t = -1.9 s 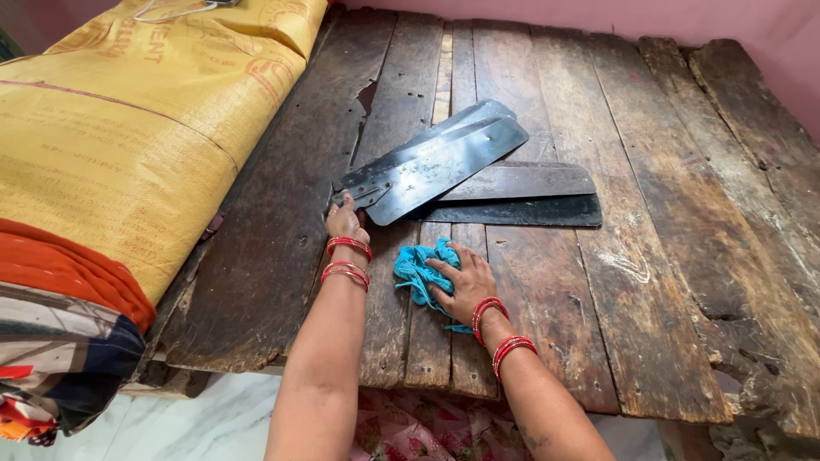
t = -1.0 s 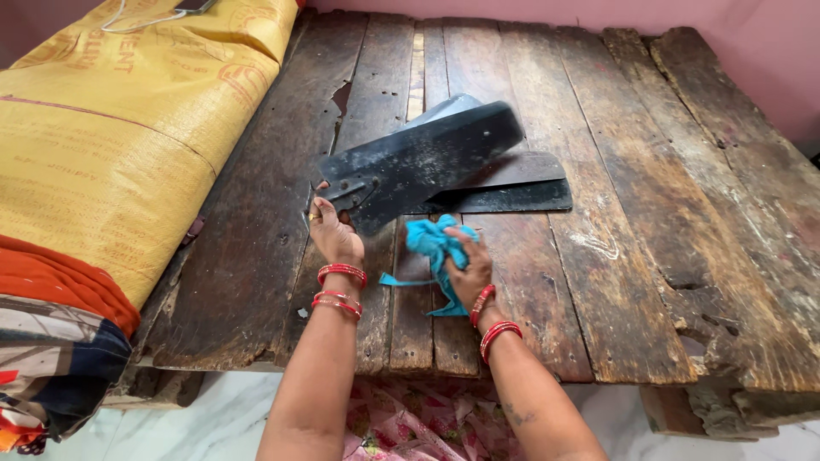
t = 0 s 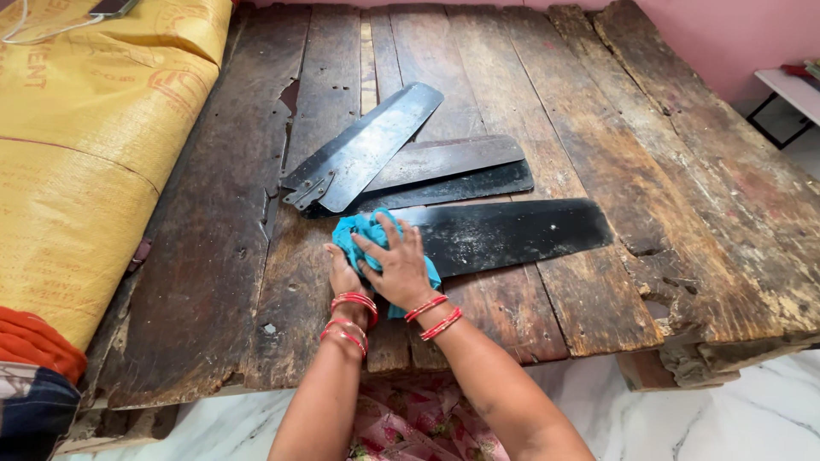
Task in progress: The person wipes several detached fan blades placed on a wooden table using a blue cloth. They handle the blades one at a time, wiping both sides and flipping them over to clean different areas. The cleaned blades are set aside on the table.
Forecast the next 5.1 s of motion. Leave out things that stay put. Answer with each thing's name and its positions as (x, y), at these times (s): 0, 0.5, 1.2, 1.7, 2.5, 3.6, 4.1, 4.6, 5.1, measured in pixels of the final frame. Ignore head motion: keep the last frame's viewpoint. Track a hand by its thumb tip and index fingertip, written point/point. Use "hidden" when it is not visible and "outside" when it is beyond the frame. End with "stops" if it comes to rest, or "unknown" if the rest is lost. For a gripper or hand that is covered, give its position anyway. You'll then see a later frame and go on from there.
black metal fan blade: (484, 237) (472, 229) (470, 227) (469, 229) (465, 228) (419, 254) stops
blue cloth: (370, 242) (384, 238) (386, 242) (397, 243) (434, 243) (373, 275) (316, 253) (367, 254) (379, 267)
left hand: (327, 245)/(351, 235) (327, 244)/(349, 234) (323, 244)/(346, 237) (335, 241)/(350, 241) (334, 237)/(344, 239) (291, 277)/(261, 282) (286, 277)/(261, 275) (278, 278)/(268, 277) (275, 278)/(260, 277)
right hand: (360, 262)/(356, 236) (380, 244)/(381, 221) (394, 246)/(387, 224) (385, 255)/(361, 240) (416, 253)/(421, 221) (358, 294)/(356, 262) (319, 267)/(312, 250) (356, 252)/(360, 235) (377, 276)/(377, 260)

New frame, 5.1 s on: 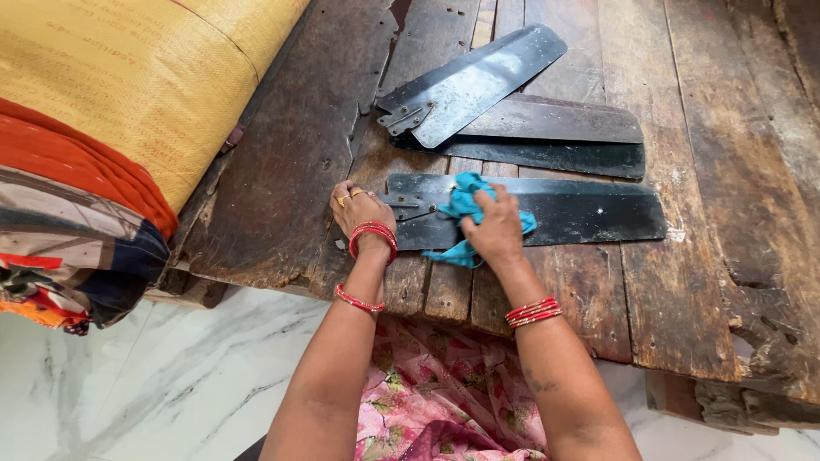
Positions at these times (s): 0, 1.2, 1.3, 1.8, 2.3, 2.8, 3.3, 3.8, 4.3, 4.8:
blue cloth: (474, 211) (465, 220) (478, 211) (468, 202) (436, 190) (475, 208) (476, 218) (494, 218) (473, 216) (493, 202)
left hand: (371, 192)/(356, 186) (386, 196)/(386, 190) (387, 195)/(388, 190) (384, 197)/(387, 190) (381, 201)/(384, 191) (383, 200)/(385, 190) (382, 202)/(385, 192) (381, 199)/(386, 195) (441, 206)/(435, 180) (472, 256)/(457, 190)
right hand: (470, 219)/(474, 203) (454, 232)/(442, 203) (462, 221)/(457, 191) (457, 209)/(452, 176) (425, 195)/(416, 173) (462, 222)/(456, 191) (462, 236)/(457, 202) (480, 234)/(475, 198) (453, 235)/(448, 206) (463, 218)/(465, 192)

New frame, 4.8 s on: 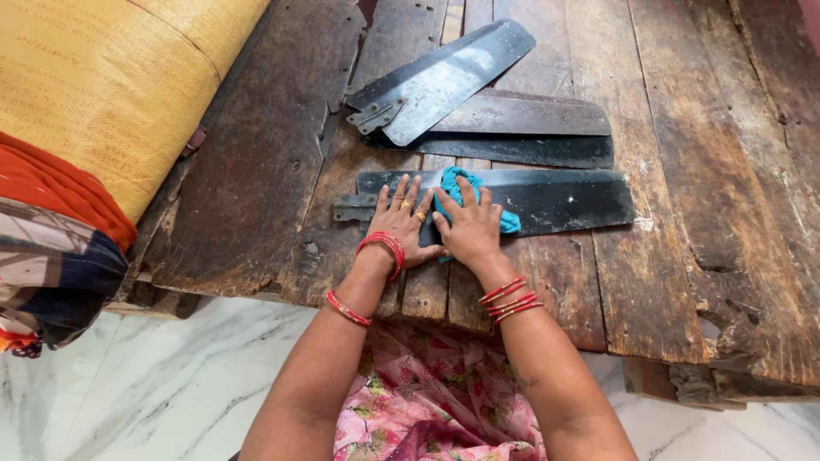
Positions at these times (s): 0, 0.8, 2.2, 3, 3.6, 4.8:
black metal fan blade: (492, 204) (493, 205) (489, 216) (476, 214) (481, 219) (478, 221)
blue cloth: (466, 199) (507, 196) (492, 208) (500, 207) (541, 209) (544, 208)
left hand: (448, 253)/(430, 187) (448, 235)/(423, 186) (465, 252)/(458, 187) (474, 253)/(458, 192) (502, 257)/(479, 196) (523, 253)/(509, 200)
right hand: (437, 215)/(438, 189) (474, 197)/(483, 174) (460, 219)/(466, 196) (478, 215)/(479, 193) (512, 214)/(517, 191) (520, 217)/(523, 196)

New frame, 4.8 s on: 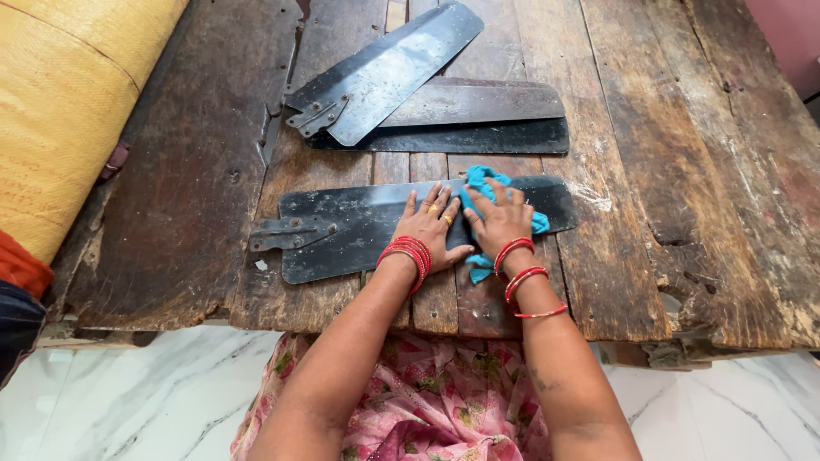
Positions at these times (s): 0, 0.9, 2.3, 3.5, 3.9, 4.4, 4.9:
black metal fan blade: (427, 222) (425, 222) (431, 221) (430, 219) (435, 217) (470, 214) (470, 214)
blue cloth: (492, 202) (521, 203) (587, 199) (472, 205) (540, 195) (419, 215) (401, 207)
left hand: (472, 251)/(455, 197) (474, 250)/(455, 198) (475, 249)/(456, 200) (351, 212)/(328, 192) (347, 217)/(309, 201) (375, 220)/(339, 200) (357, 201)/(337, 197)
right hand: (469, 213)/(470, 191) (494, 206)/(500, 185) (568, 194)/(574, 170) (453, 219)/(450, 192) (516, 195)/(523, 172) (393, 232)/(392, 200) (377, 223)/(379, 194)

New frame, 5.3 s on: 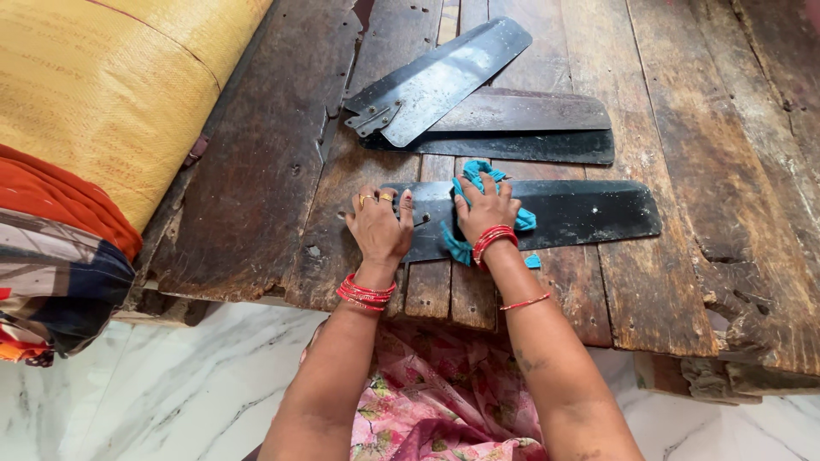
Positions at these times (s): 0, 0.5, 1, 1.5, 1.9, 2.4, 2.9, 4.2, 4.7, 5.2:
blue cloth: (483, 200) (457, 196) (417, 198) (419, 201) (418, 233) (448, 195) (469, 212) (549, 200) (454, 220) (519, 210)
left hand: (408, 193)/(395, 196) (361, 204)/(362, 191) (368, 204)/(365, 192) (365, 202)/(366, 191) (362, 205)/(367, 193) (363, 209)/(372, 195) (408, 204)/(391, 197) (404, 203)/(387, 193) (399, 202)/(385, 191) (393, 200)/(379, 186)
right hand: (455, 199)/(460, 178) (448, 195)/(454, 166) (401, 202)/(402, 184) (418, 201)/(414, 183) (428, 261)/(399, 241) (457, 195)/(454, 173) (447, 218)/(468, 192) (543, 201)/(546, 181) (449, 233)/(441, 206) (516, 211)/(515, 184)

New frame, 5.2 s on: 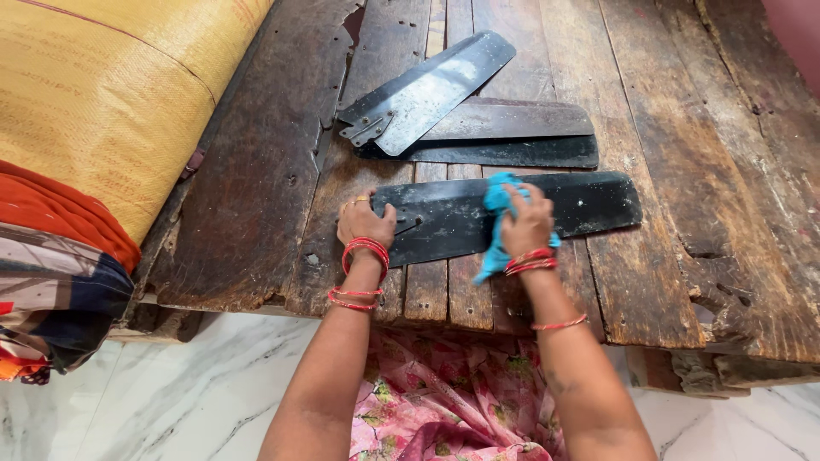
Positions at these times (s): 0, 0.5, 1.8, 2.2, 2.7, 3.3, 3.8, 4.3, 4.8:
black metal fan blade: (502, 214) (501, 213) (510, 206) (494, 215) (494, 222) (490, 218) (495, 217) (492, 218) (490, 226)
blue cloth: (509, 211) (522, 198) (470, 217) (470, 210) (375, 205) (399, 193) (381, 190) (426, 191) (434, 213)
left hand: (386, 205)/(372, 191) (389, 203)/(366, 182) (358, 195)/(347, 190) (344, 200)/(338, 193) (339, 206)/(336, 191) (322, 203)/(335, 192) (331, 203)/(338, 188) (331, 203)/(335, 189) (334, 204)/(331, 198)
right hand: (506, 213)/(504, 187) (520, 201)/(519, 172) (475, 222)/(458, 207) (461, 206)/(463, 178) (369, 238)/(357, 212) (381, 219)/(375, 187) (369, 221)/(358, 195) (403, 206)/(407, 176) (417, 230)/(418, 204)

